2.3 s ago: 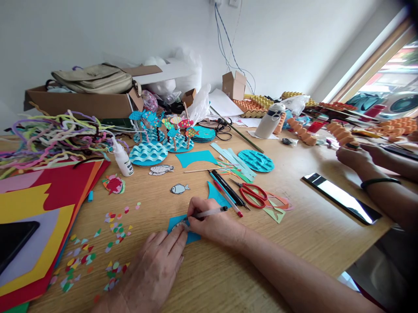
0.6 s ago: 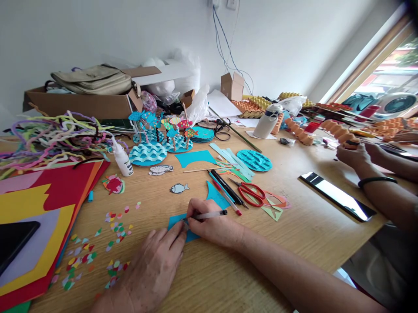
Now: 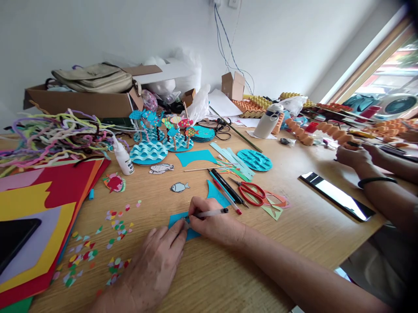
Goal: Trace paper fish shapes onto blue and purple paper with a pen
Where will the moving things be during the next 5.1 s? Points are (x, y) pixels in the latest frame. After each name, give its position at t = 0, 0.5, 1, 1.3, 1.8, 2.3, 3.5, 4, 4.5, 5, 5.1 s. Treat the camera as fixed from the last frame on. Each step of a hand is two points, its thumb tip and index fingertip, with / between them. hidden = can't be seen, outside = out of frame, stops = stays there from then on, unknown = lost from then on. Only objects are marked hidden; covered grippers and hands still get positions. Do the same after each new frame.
clear pen with black ends: (208, 213) (210, 214) (210, 214) (209, 219) (211, 223) (212, 219) (211, 214) (213, 214) (211, 212) (213, 215) (213, 215)

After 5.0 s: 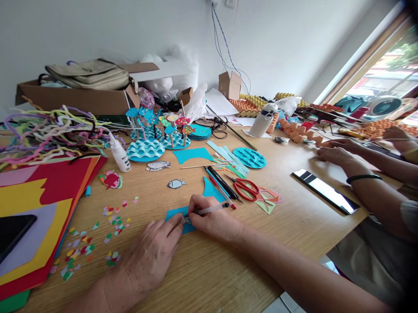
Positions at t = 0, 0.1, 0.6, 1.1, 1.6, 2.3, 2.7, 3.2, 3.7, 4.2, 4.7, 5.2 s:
clear pen with black ends: (208, 210) (208, 210) (206, 210) (207, 208) (210, 210) (213, 211) (214, 214) (215, 221) (215, 213) (214, 216) (214, 221) (217, 218)

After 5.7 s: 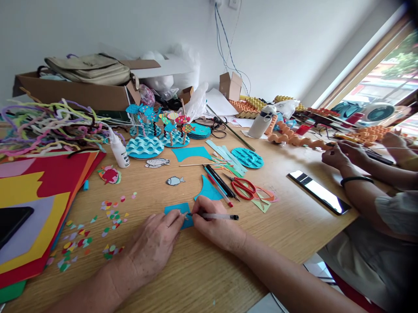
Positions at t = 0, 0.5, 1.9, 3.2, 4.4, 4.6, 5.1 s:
clear pen with black ends: (216, 216) (213, 216) (215, 218) (214, 214) (213, 212) (212, 212) (206, 211)

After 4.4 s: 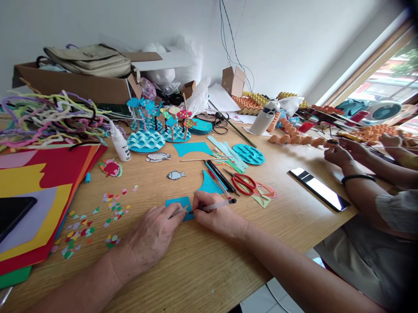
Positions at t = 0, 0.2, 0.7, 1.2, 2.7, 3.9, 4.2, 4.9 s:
right hand: (199, 213)/(197, 214) (198, 213)/(195, 214) (193, 212)/(190, 212) (193, 212)/(190, 212) (191, 216)/(187, 216) stops

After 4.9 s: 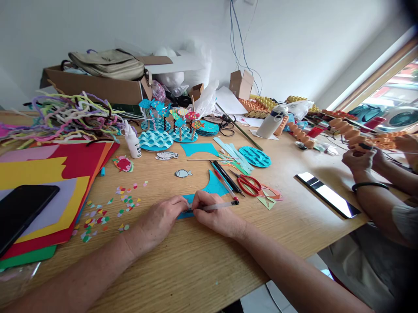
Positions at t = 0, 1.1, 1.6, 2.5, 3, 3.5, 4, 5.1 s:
right hand: (196, 212)/(195, 212) (196, 214)/(193, 214) (196, 214)/(193, 215) (193, 214)/(190, 214) (192, 214)/(189, 215) (192, 214)/(189, 215) (195, 214)/(192, 214) (194, 206)/(188, 204)

